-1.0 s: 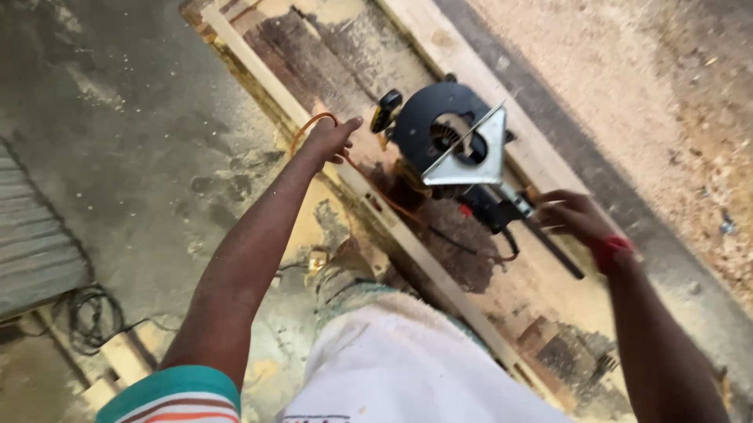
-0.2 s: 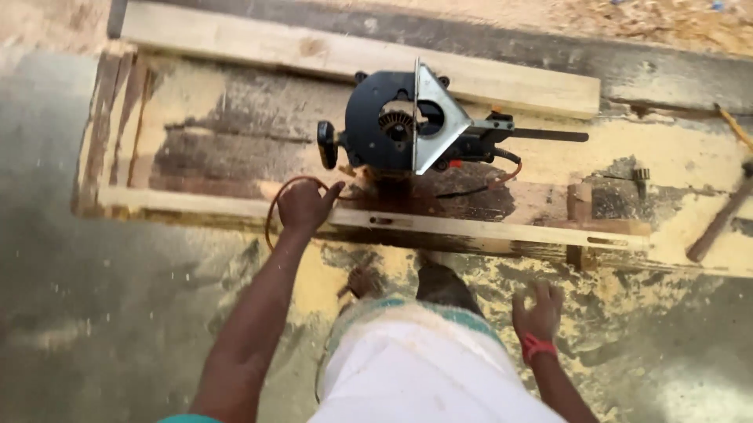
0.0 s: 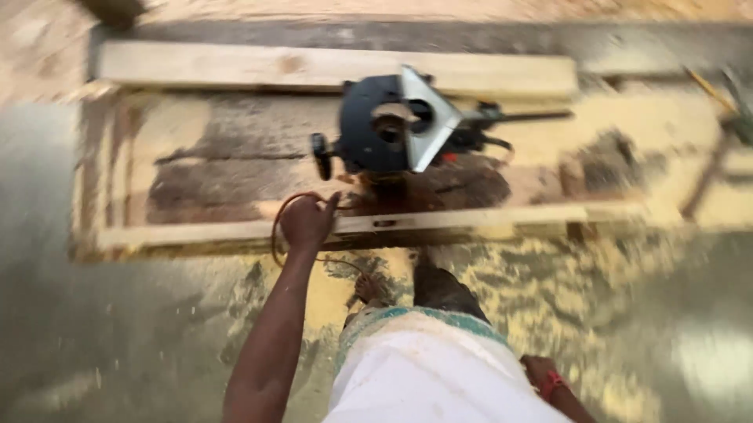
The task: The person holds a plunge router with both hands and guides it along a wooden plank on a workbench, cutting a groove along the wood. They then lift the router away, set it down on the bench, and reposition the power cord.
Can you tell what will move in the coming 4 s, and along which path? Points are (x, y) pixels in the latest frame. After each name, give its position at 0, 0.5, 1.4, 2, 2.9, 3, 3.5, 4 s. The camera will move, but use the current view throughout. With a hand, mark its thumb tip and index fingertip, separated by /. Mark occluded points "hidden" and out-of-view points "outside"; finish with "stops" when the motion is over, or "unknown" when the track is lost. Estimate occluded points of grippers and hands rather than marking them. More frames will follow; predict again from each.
orange power cord: (288, 200) (296, 196) (289, 198) (288, 199) (283, 206) (285, 207) (283, 208) (293, 229)
left hand: (341, 197)/(320, 214) (332, 198)/(314, 209) (336, 196)/(320, 206) (333, 196)/(323, 206) (335, 201)/(323, 212) (336, 202)/(322, 215) (331, 203)/(317, 211) (332, 210)/(291, 202)
right hand: (511, 356)/(518, 355) (498, 330)/(497, 329) (512, 286)/(518, 278) (467, 241)/(501, 201) (465, 240)/(510, 197) (469, 239)/(514, 199) (486, 245)/(514, 206) (514, 242)/(516, 208)

